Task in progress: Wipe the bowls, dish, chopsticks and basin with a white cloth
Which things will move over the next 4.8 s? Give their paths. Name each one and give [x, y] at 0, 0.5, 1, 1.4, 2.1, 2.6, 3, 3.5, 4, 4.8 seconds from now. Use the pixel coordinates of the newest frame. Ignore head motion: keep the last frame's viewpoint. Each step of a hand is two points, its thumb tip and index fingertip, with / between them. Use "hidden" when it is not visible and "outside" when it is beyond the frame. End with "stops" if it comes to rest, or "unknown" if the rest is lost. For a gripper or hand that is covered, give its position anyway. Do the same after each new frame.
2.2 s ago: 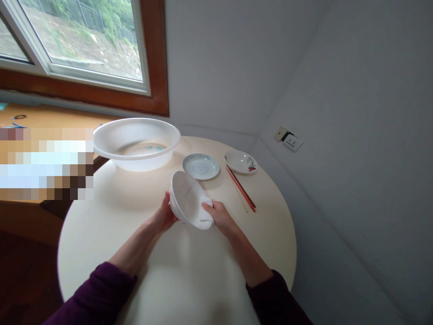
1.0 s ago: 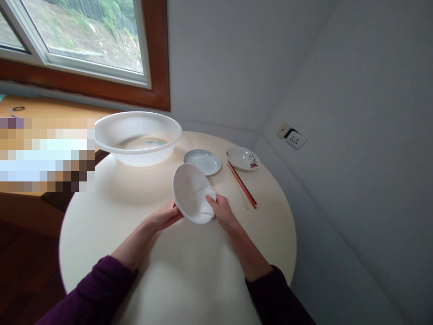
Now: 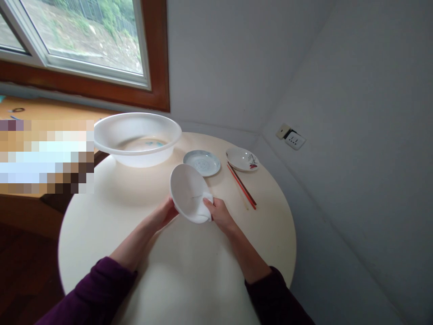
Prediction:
white ceramic bowl: [191, 193] [190, 196] [191, 204] [192, 205] [192, 203] [191, 198] [191, 199] [191, 197] stops
white cloth: [204, 206] [205, 207] [209, 210] [210, 208] [210, 206] [211, 202] [212, 202] [220, 192] [221, 194] [221, 196]
left hand: [173, 197]/[191, 189] [167, 193]/[190, 191] [165, 191]/[192, 195] [166, 190]/[195, 196] [168, 188]/[193, 196] [170, 183]/[185, 184] [164, 182]/[185, 183] [170, 186]/[182, 182] stops
right hand: [203, 199]/[204, 206] [203, 199]/[205, 207] [204, 199]/[206, 205] [206, 198]/[205, 202] [207, 196]/[206, 200] [210, 193]/[209, 199] [211, 192]/[210, 197] [220, 187]/[216, 188] [219, 188]/[217, 187] [214, 193]/[215, 186]

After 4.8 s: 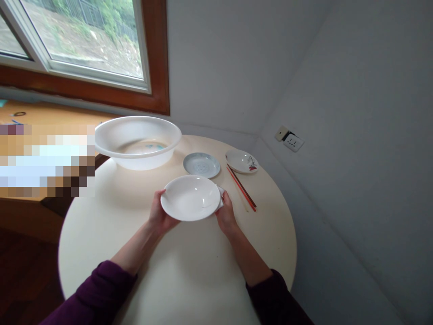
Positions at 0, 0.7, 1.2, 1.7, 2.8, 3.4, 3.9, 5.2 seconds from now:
white ceramic bowl: [191, 198] [198, 198] [189, 199] [184, 199] [180, 201] [179, 201] [182, 203] [166, 193]
white cloth: [221, 199] [228, 186] [218, 188] [203, 184] [191, 184] [195, 195] hidden [183, 189]
left hand: [170, 190]/[181, 184] [182, 202]/[188, 193] [184, 201]/[181, 194] [183, 195]/[180, 194] unknown
right hand: [214, 195]/[215, 188] [227, 190]/[232, 182] [211, 197]/[210, 184] [200, 195]/[200, 178] [192, 181]/[179, 187] [183, 198]/[171, 196] [187, 208]/[180, 201] [183, 198]/[173, 188]

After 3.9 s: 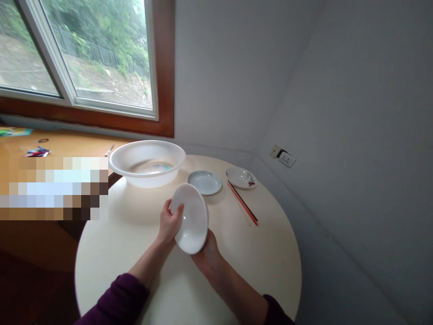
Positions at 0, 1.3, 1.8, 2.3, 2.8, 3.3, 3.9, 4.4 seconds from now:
white ceramic bowl: [189, 218] [174, 209] [172, 209] [168, 209] [164, 209] stops
white cloth: hidden [191, 204] [188, 209] [182, 214] [181, 200] [187, 212] [205, 223] [204, 224]
left hand: [184, 204]/[180, 202] [183, 213]/[184, 211] [176, 212]/[179, 211] unknown
right hand: [195, 221]/[188, 215] [191, 212]/[183, 203] [194, 214]/[184, 218] [189, 221]/[181, 221] [188, 204]/[180, 194] [192, 216]/[185, 213] [208, 217]/[206, 219] [206, 217]/[205, 222]

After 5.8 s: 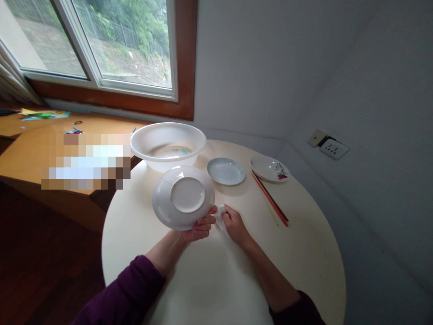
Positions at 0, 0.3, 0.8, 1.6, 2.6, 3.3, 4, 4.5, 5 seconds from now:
white ceramic bowl: [183, 197] [186, 198] [191, 200] [193, 203] [194, 205] [194, 206] [193, 205] [188, 203] [179, 197]
left hand: [211, 210]/[208, 212] [213, 212]/[209, 214] [216, 215]/[213, 221] [215, 218]/[214, 224] [215, 220]/[213, 225] [213, 220]/[211, 224] [215, 218]/[211, 225] [214, 213]/[211, 220] [209, 208]/[210, 210]
right hand: [223, 213]/[222, 218] [222, 213]/[218, 217] [222, 214]/[218, 218] [222, 214]/[220, 218] [222, 214]/[218, 217] [222, 214]/[221, 219] [222, 214]/[220, 219] [222, 215]/[217, 220] [231, 210]/[232, 216]

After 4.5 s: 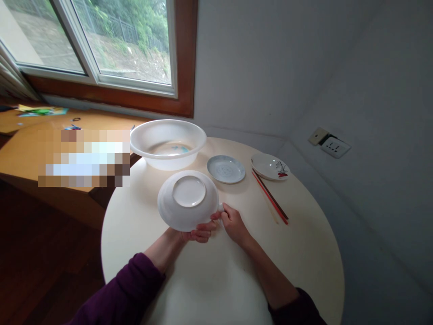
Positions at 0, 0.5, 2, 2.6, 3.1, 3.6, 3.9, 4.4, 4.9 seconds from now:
white ceramic bowl: [188, 200] [178, 195] hidden [208, 192] [214, 192] [214, 190] [214, 190] [215, 189] [221, 180]
left hand: [214, 211]/[211, 218] [208, 206]/[210, 208] unknown
right hand: [221, 213]/[217, 217] [231, 207]/[232, 214] [212, 222]/[221, 194] [214, 220]/[226, 190] [225, 210]/[220, 206] [231, 205]/[227, 210] [230, 204]/[229, 210] [232, 202]/[231, 209] [236, 196]/[234, 199]

